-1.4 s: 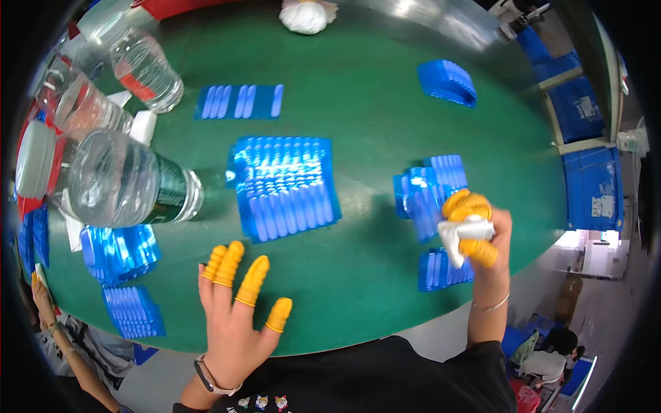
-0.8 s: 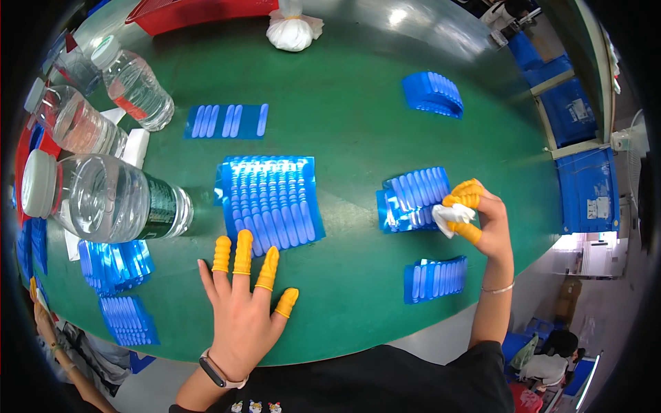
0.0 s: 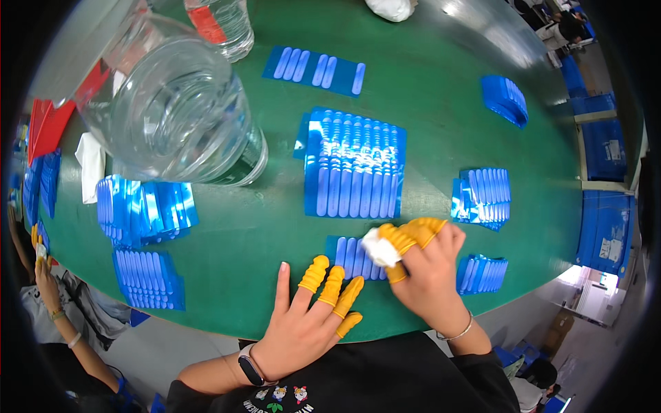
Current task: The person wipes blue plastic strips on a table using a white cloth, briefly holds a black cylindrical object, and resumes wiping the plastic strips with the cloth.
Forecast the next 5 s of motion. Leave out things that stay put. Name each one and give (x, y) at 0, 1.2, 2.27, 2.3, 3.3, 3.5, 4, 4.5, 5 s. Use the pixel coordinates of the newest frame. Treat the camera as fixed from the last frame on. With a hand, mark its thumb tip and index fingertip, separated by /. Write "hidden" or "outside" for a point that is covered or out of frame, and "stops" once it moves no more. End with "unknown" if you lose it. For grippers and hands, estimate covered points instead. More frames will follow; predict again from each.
white cloth: (379, 249) (395, 266) (402, 239) (404, 242) (404, 250) (383, 282) (378, 285) (411, 247) (409, 260)
blue plastic strip: (362, 258) (375, 258) (376, 250) (377, 251) (376, 249) (378, 247) (372, 245) (384, 275) (381, 272)
left hand: (352, 320)/(347, 293) (358, 317)/(355, 280) (358, 316)/(354, 280) (359, 316)/(354, 280) (362, 314)/(358, 278) (358, 314)/(357, 278) (355, 317)/(349, 285) (352, 326)/(353, 305) (354, 324)/(356, 299)
right hand: (387, 265)/(381, 243) (401, 279)/(392, 259) (403, 257)/(397, 240) (406, 255)/(401, 237) (419, 255)/(408, 236) (409, 274)/(395, 260) (397, 279)/(390, 264) (412, 265)/(411, 247) (410, 272)/(413, 258)

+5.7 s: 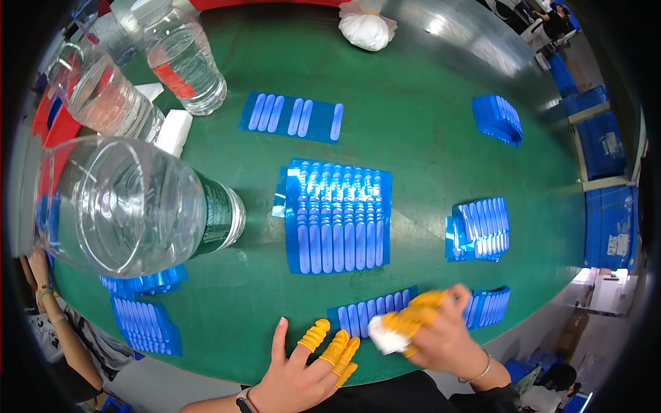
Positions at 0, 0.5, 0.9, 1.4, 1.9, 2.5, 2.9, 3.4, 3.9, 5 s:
white cloth: (386, 336) (395, 307) (356, 333) (387, 317) (426, 352) (400, 350) (498, 262) (526, 236) (542, 225) (531, 212)
blue plastic strip: (374, 312) (359, 311) (355, 296) (364, 303) (371, 308) (368, 313) (474, 251) (483, 218) (491, 232) (470, 234)
stack of blue plastic strips: (477, 232) (477, 232) (477, 232) (477, 232) (477, 232) (477, 232) (477, 232) (477, 232) (494, 239) (475, 241)
left hand: (348, 368)/(354, 343) (335, 364)/(341, 339) (344, 356)/(346, 334) (354, 360)/(360, 333) (358, 362)/(361, 335) (358, 362)/(361, 337) (363, 363)/(376, 338) (431, 308)/(463, 250) (470, 260)/(509, 196) (496, 183)/(450, 163)
right hand: (403, 330)/(401, 315) (397, 322)/(401, 304) (379, 320)/(380, 305) (399, 321)/(401, 306) (412, 363)/(417, 337) (391, 361)/(391, 329) (487, 270)/(497, 246) (521, 242)/(526, 221) (540, 231)/(543, 213) (538, 218)/(523, 207)

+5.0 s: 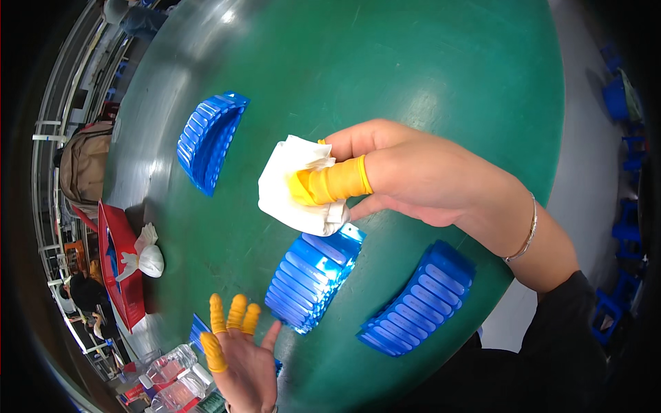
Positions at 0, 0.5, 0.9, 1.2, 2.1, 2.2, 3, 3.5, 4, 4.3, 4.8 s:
white cloth: (294, 186) (294, 187) (299, 199) (302, 212) (311, 206) (315, 196) (318, 183) (325, 191) (330, 201) (345, 147) (367, 126)
blue plastic strip: (310, 272) (311, 271) (312, 272) (310, 274) (308, 272) (309, 271) (311, 261) (304, 265) (302, 267) (313, 259) (293, 278)
stack of blue plastic strips: (315, 279) (316, 277) (316, 278) (314, 281) (311, 279) (312, 278) (315, 269) (308, 273) (306, 274) (318, 266) (298, 284)
left hand: (199, 334)/(219, 292) (189, 339)/(222, 299) (198, 340)/(233, 301) (196, 347)/(223, 305) (203, 345)/(229, 301) (202, 346)/(229, 302) (199, 346)/(223, 302) (197, 343)/(225, 298) (198, 339)/(228, 291) (213, 329)/(236, 288) (220, 324)/(240, 283)
right hand: (301, 182)/(292, 184) (304, 187)/(290, 188) (305, 202)/(290, 201) (311, 214)/(294, 209) (315, 208)/(298, 199) (328, 196)/(305, 187) (348, 168)/(312, 166) (347, 183)/(311, 179) (341, 193)/(313, 195) (350, 157)/(333, 140) (348, 260)/(262, 214)

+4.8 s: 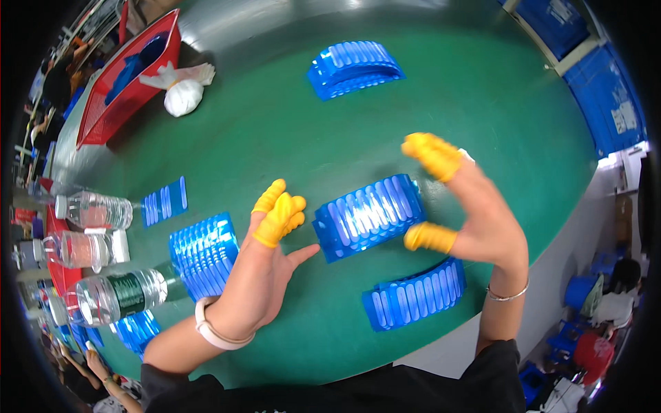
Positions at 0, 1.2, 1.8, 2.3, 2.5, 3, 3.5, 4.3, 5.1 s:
white cloth: (466, 156) (466, 156) (466, 156) (466, 156) (466, 156) (466, 156) (466, 156) (309, 332) (290, 330)
blue plastic strip: (368, 212) (354, 235) (373, 228) (384, 221) (385, 221) (379, 222) (354, 230) stops
stack of blue plastic strips: (369, 219) (353, 237) (374, 230) (384, 223) (385, 223) (380, 224) (354, 232) stops
blue plastic strip: (212, 279) (212, 279) (212, 279) (212, 279) (212, 279) (212, 279) (212, 279) (273, 316) (270, 323)
left hand: (271, 201)/(290, 182) (286, 197)/(305, 178) (358, 270)/(354, 192) (348, 251)/(354, 217) (351, 256)/(360, 195) (348, 257)/(360, 184) (315, 295)/(316, 204) (282, 366)/(263, 334) (302, 379)/(281, 349)
right hand: (420, 226)/(414, 150) (374, 259)/(334, 195) (396, 250)/(367, 186) (413, 242)/(390, 183) (414, 241)/(391, 185) (412, 241)/(389, 185) (432, 242)/(409, 176) (318, 337)/(298, 328) (301, 333)/(276, 329)

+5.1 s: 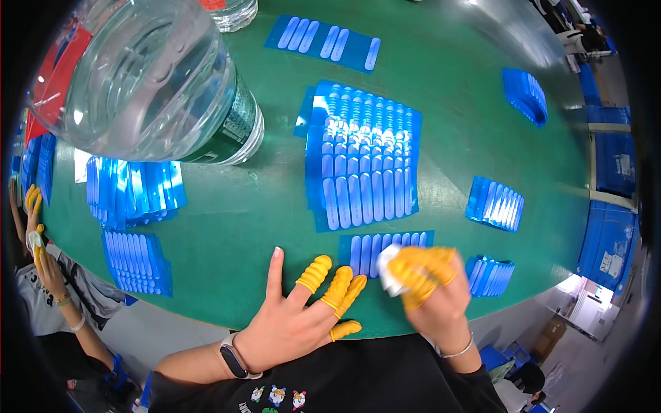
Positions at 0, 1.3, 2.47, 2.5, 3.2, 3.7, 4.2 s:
white cloth: (391, 269) (404, 299) (367, 295) (368, 296) (376, 288) (384, 261) (375, 267)
blue plastic strip: (384, 254) (389, 263) (389, 263) (389, 263) (389, 263) (389, 263) (399, 247)
left hand: (349, 328)/(347, 287) (372, 312)/(380, 271) (337, 255)/(348, 219) (335, 255)/(349, 218) (376, 304)/(300, 186) (352, 317)/(338, 255) (356, 328)/(351, 283)
right hand: (401, 276)/(394, 264) (394, 309)/(404, 298) (363, 334)/(356, 339) (364, 334)/(357, 338) (382, 306)/(396, 295) (384, 281)/(383, 261) (384, 280)/(383, 261)

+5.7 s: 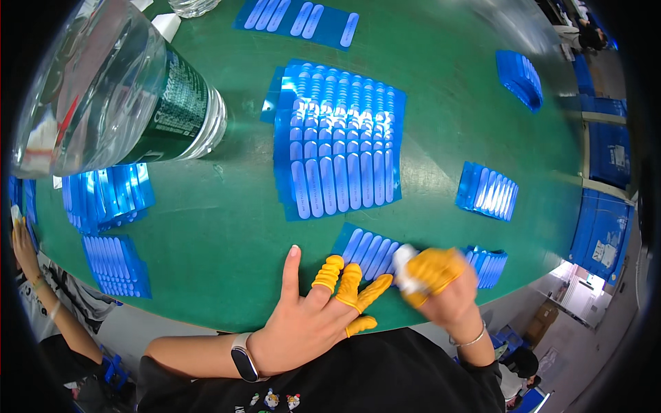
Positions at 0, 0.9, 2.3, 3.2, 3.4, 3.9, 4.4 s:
white cloth: (406, 268) (430, 266) (362, 269) (384, 257) (362, 263) (364, 289) (372, 306)
blue plastic strip: (378, 256) (378, 258) (377, 251) (376, 268) (368, 271) (370, 276) (371, 280)
left hand: (361, 324)/(376, 286) (368, 332)/(378, 287) (359, 323)/(370, 288) (322, 288)/(331, 259) (316, 282)/(327, 256) (312, 278)/(326, 254) (313, 275)/(328, 252)
right hand: (402, 276)/(409, 266) (415, 276)/(427, 261) (383, 274)/(383, 256) (387, 265)/(387, 248) (371, 275)/(367, 261) (380, 304)/(363, 295) (385, 323)/(372, 320)

